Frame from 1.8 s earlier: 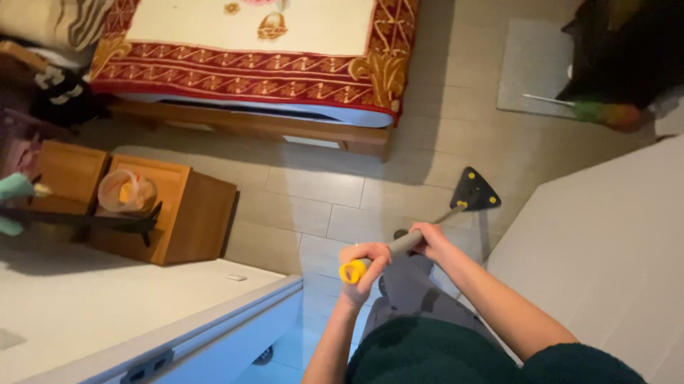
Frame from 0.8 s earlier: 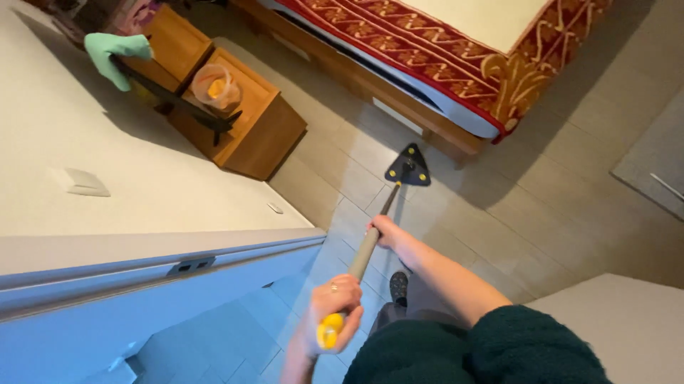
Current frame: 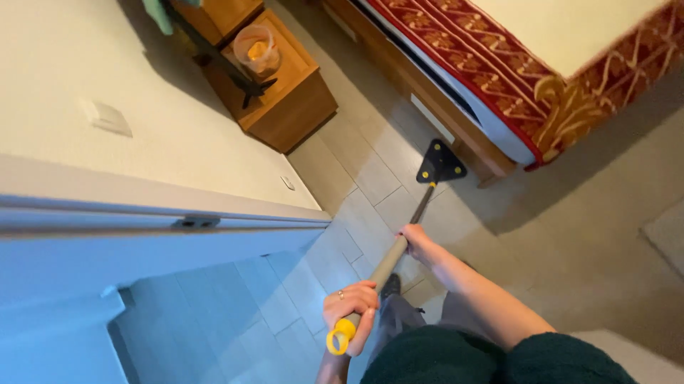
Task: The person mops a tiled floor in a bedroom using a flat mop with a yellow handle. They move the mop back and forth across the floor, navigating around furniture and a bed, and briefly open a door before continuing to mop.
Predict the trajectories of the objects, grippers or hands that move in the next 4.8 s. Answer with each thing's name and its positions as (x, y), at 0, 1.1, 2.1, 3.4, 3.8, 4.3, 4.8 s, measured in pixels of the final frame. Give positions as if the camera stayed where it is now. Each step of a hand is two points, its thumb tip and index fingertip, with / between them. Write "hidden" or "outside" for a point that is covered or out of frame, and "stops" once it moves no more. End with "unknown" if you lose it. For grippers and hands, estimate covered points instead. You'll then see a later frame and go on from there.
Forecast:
flat mop with triangular black head and grey-yellow handle: (414, 222) (494, 269) (473, 189) (377, 61) (346, 43) (323, 1) outside
left hand: (378, 307)/(370, 321) outside (567, 277)/(570, 299) (411, 82)/(411, 102) (369, 55)/(368, 74) (344, 6)/(344, 23) outside
right hand: (398, 235)/(402, 231) (462, 270)/(464, 268) (460, 212)/(458, 209) (383, 109)/(384, 96) (358, 97)/(360, 85) (339, 60)/(344, 51) (323, 18)/(330, 12)

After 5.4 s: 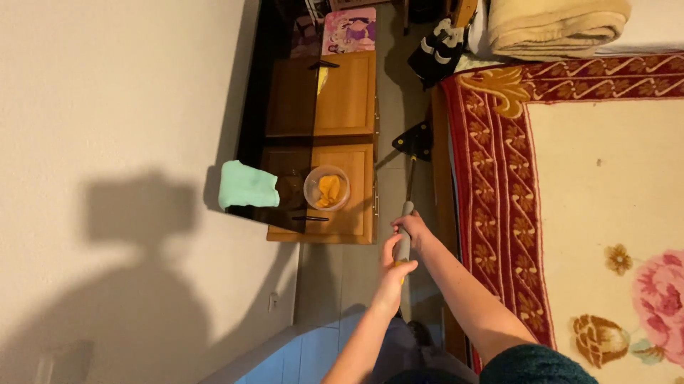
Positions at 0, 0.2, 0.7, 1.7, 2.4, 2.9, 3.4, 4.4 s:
flat mop with triangular black head and grey-yellow handle: (409, 198) (405, 204) (393, 201) (388, 107) (398, 24) (404, 17) (405, 36) (403, 55)
left hand: (413, 258)/(403, 242) (411, 263)/(402, 257) (391, 251)/(395, 257) (374, 132)/(376, 139) (385, 46)/(387, 53) (390, 34)/(391, 42) (394, 57)/(393, 61) (400, 81)/(407, 81)
right hand: (394, 227)/(411, 213) (393, 234)/(406, 218) (384, 237)/(390, 223) (374, 142)/(382, 135) (385, 55)/(396, 53) (389, 55)/(402, 51) (394, 73)/(406, 69) (396, 95)/(409, 82)

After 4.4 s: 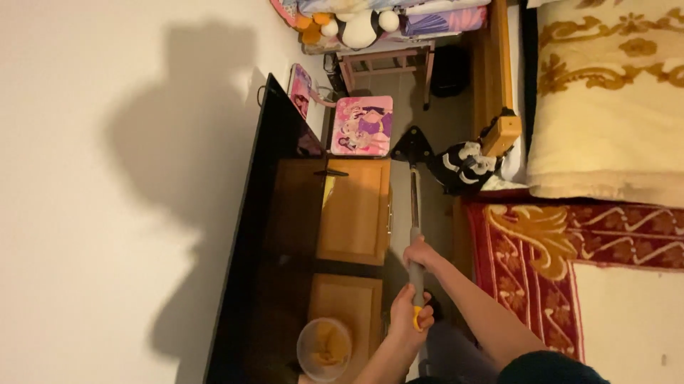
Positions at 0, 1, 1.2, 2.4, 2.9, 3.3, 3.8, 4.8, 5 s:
flat mop with triangular black head and grey-yellow handle: (416, 226) (413, 146) (414, 140) (433, 167) (444, 165) (440, 138) (422, 130) (418, 165) (418, 177)
left hand: (409, 285)/(419, 285) (412, 187)/(420, 187) (415, 179)/(423, 180) (451, 222)/(466, 234) (472, 221)/(490, 226) (466, 179)/(481, 183) (439, 164)/(453, 175) (425, 215)/(438, 232) (422, 228)/(433, 247)
right hand: (406, 266)/(423, 237) (404, 184)/(410, 170) (406, 179)/(415, 166) (439, 201)/(443, 177) (464, 209)/(461, 185) (460, 180)/(455, 155) (428, 170)/(432, 151) (418, 211)/(426, 189) (413, 225)/(425, 202)

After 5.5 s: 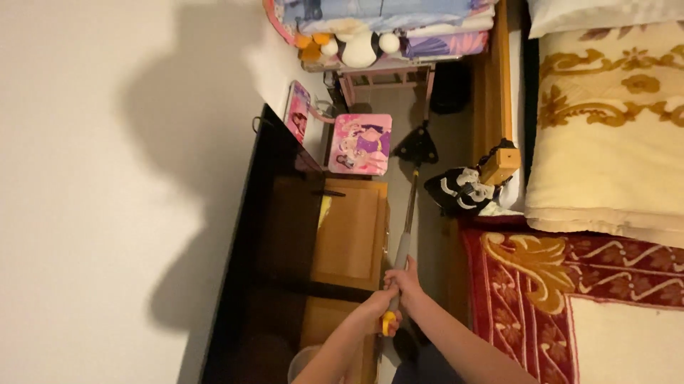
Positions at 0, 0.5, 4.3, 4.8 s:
flat mop with triangular black head and grey-yellow handle: (406, 233) (385, 221) hidden (395, 188)
small pink child's chair with cartoon print: (352, 143) (352, 143) (384, 90) (388, 95)
left hand: (396, 281)/(400, 301) (348, 253)/(354, 271) unknown
right hand: (388, 278)/(408, 255) (350, 244)/(366, 236) (374, 90)/(388, 100) (407, 113)/(394, 101)

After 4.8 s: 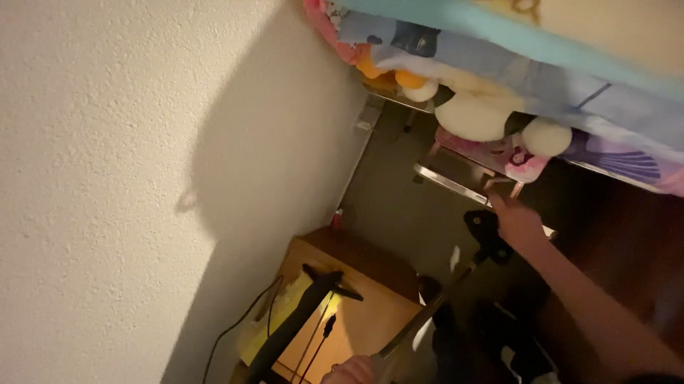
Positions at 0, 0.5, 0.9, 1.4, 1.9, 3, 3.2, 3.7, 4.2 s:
flat mop with triangular black head and grey-yellow handle: (431, 308) (434, 313) (416, 354) outside outside (380, 381) outside outside outside
small pink child's chair with cartoon print: (481, 171) (487, 150) (488, 158) stops
left hand: (348, 376)/outside (387, 374)/(386, 383) outside outside outside outside outside outside outside
right hand: (497, 226)/(485, 193) (518, 168)/(505, 147) (487, 237)/(504, 211) (445, 337)/(440, 325) (403, 335)/(405, 339) (369, 303)/(375, 306) (358, 315)/(360, 315) (344, 346)/(343, 338) (341, 367)/(340, 360)

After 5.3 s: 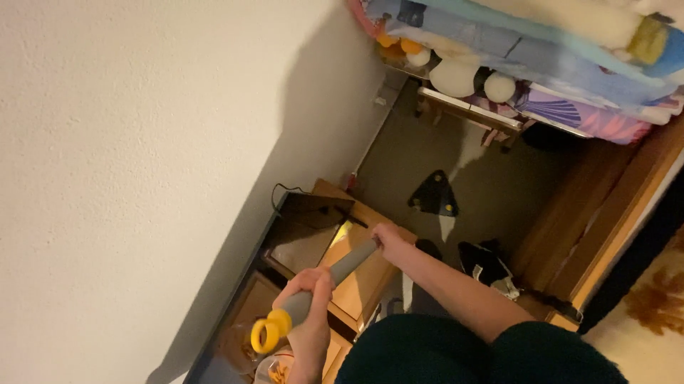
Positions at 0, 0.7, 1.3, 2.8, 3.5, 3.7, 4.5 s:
flat mop with triangular black head and grey-yellow handle: (366, 250) (360, 223) (363, 268) outside outside outside outside
left hand: (332, 274)/(332, 292) (353, 262)/(346, 278) (329, 312)/(328, 330) outside outside outside outside
right hand: (375, 237)/(384, 233) (364, 211)/(365, 209) (381, 237)/(380, 237) (350, 348)/(353, 347) (342, 364)/(347, 368) (332, 382)/outside outside

